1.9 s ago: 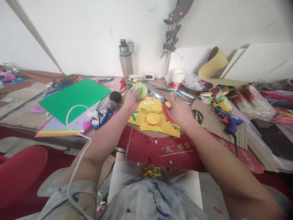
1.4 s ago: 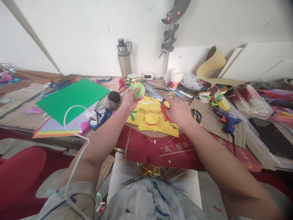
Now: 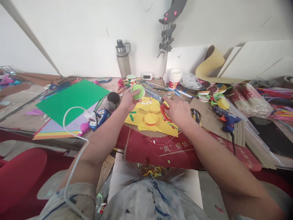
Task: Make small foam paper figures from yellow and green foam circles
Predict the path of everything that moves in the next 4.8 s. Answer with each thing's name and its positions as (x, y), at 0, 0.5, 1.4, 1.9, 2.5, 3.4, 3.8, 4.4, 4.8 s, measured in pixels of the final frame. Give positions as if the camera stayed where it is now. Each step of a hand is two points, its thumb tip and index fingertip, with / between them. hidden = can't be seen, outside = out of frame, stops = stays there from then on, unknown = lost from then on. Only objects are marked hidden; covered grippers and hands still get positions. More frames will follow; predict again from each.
paper cup piece with green foam circle: (138, 92) (137, 93) (143, 93) (153, 102) (142, 93) (153, 95) (154, 96) (156, 97) (158, 98)
red paper cup piece with yellow foam circle: (151, 119) (151, 119) (151, 119) (151, 119) (151, 119) (159, 100) (159, 98) (161, 98) (162, 98)
scissors with red and yellow handles: (162, 101) (162, 103) (172, 93) (167, 98) (177, 110) stops
left hand: (143, 89)/(139, 88) (143, 90)/(139, 89) (144, 88)/(140, 90) (155, 100)/(148, 97) (142, 94)/(140, 87) (155, 93)/(156, 87) (155, 95)/(157, 89) (160, 101)/(159, 88) (158, 107)/(162, 91)
right hand: (166, 107)/(163, 98) (168, 107)/(163, 98) (161, 96)/(165, 95) (160, 99)/(162, 96) (159, 108)/(160, 101) (156, 106)/(160, 90) (156, 104)/(161, 89) (159, 98)/(162, 94) (158, 99)/(162, 97)

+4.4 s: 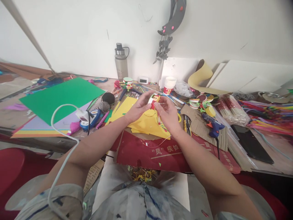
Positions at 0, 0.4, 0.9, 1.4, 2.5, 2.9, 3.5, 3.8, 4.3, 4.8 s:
paper cup piece with green foam circle: (152, 101) (153, 102) (151, 104) (149, 106) (148, 101) (148, 101) (148, 105) (148, 105) (148, 106) (148, 102)
left hand: (155, 105)/(155, 92) (152, 111)/(158, 95) (154, 105)/(156, 97) (149, 96)/(152, 99) (151, 106)/(155, 92) (150, 105)/(153, 90) (148, 96)/(150, 94) (148, 98)/(151, 93) (146, 92)/(152, 97) (152, 106)/(152, 94)
right hand: (154, 102)/(157, 98) (153, 103)/(156, 101) (155, 101)/(155, 104) (152, 107)/(152, 103) (152, 108)/(153, 94) (152, 108)/(151, 95) (155, 104)/(152, 97) (155, 105)/(153, 97) (154, 104)/(155, 95) (149, 108)/(152, 95)

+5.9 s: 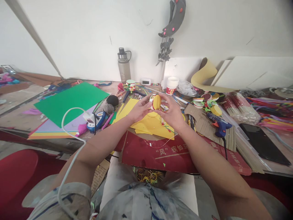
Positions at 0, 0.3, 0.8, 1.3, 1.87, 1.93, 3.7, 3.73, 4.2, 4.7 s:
paper cup piece with green foam circle: (152, 102) (152, 101) (152, 103) (152, 103) (154, 106) (155, 107) hidden hidden (152, 116) (152, 116)
red paper cup piece with yellow foam circle: (157, 102) (157, 102) (158, 104) (154, 104) (155, 107) (155, 107) (150, 101) (149, 101) (148, 98) (147, 95)
scissors with red and yellow handles: hidden hidden (172, 116) (172, 116) (172, 116) (172, 116) (172, 116) (172, 116) (172, 116) (166, 113)
left hand: (153, 103)/(157, 94) (153, 106)/(157, 93) (157, 110)/(160, 100) (154, 106)/(153, 99) (155, 109)/(156, 102) (155, 110)/(157, 102) (150, 111)/(155, 95) (150, 110)/(154, 94) (150, 101)/(147, 92) (149, 101)/(147, 89)
right hand: (152, 109)/(156, 94) (151, 110)/(155, 94) (153, 110)/(157, 98) (157, 107)/(162, 96) (154, 111)/(155, 98) (155, 110)/(155, 99) unknown

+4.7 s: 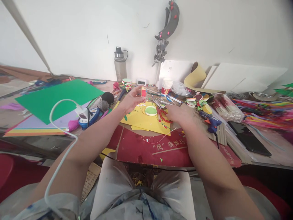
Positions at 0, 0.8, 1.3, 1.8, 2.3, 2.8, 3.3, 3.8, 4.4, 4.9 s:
red paper cup piece with yellow foam circle: (143, 92) (133, 85) (137, 87) (138, 87) (139, 88) (139, 89) (137, 90) stops
scissors with red and yellow handles: (162, 109) (155, 108) (145, 105) (146, 106) (147, 106) (148, 106) (147, 107) (145, 105) stops
left hand: (146, 98)/(144, 87) (131, 86)/(137, 81) (135, 90)/(142, 83) (137, 90)/(143, 83) (138, 91)/(143, 84) (137, 88)/(144, 85) (137, 86)/(142, 85) (132, 83)/(139, 81) (134, 83)/(141, 82) (135, 84)/(142, 83)

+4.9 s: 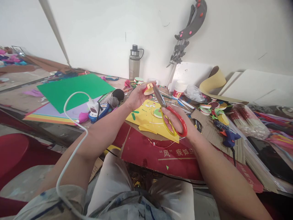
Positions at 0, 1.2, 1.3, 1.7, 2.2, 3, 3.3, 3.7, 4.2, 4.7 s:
red paper cup piece with yellow foam circle: (149, 89) (144, 87) (143, 89) (144, 90) (143, 90) (144, 90) (145, 91) (146, 92) stops
scissors with red and yellow handles: (164, 106) (170, 105) (170, 104) (168, 104) stops
left hand: (148, 82)/(155, 82) (142, 75)/(149, 82) (140, 75)/(149, 82) (140, 75)/(147, 84) (139, 75)/(145, 84) (142, 76)/(146, 84) (144, 75)/(149, 84) (147, 78)/(151, 85) stops
right hand: (157, 106)/(167, 118) (162, 107)/(166, 111) (167, 107)/(166, 104) (171, 111)/(168, 100) stops

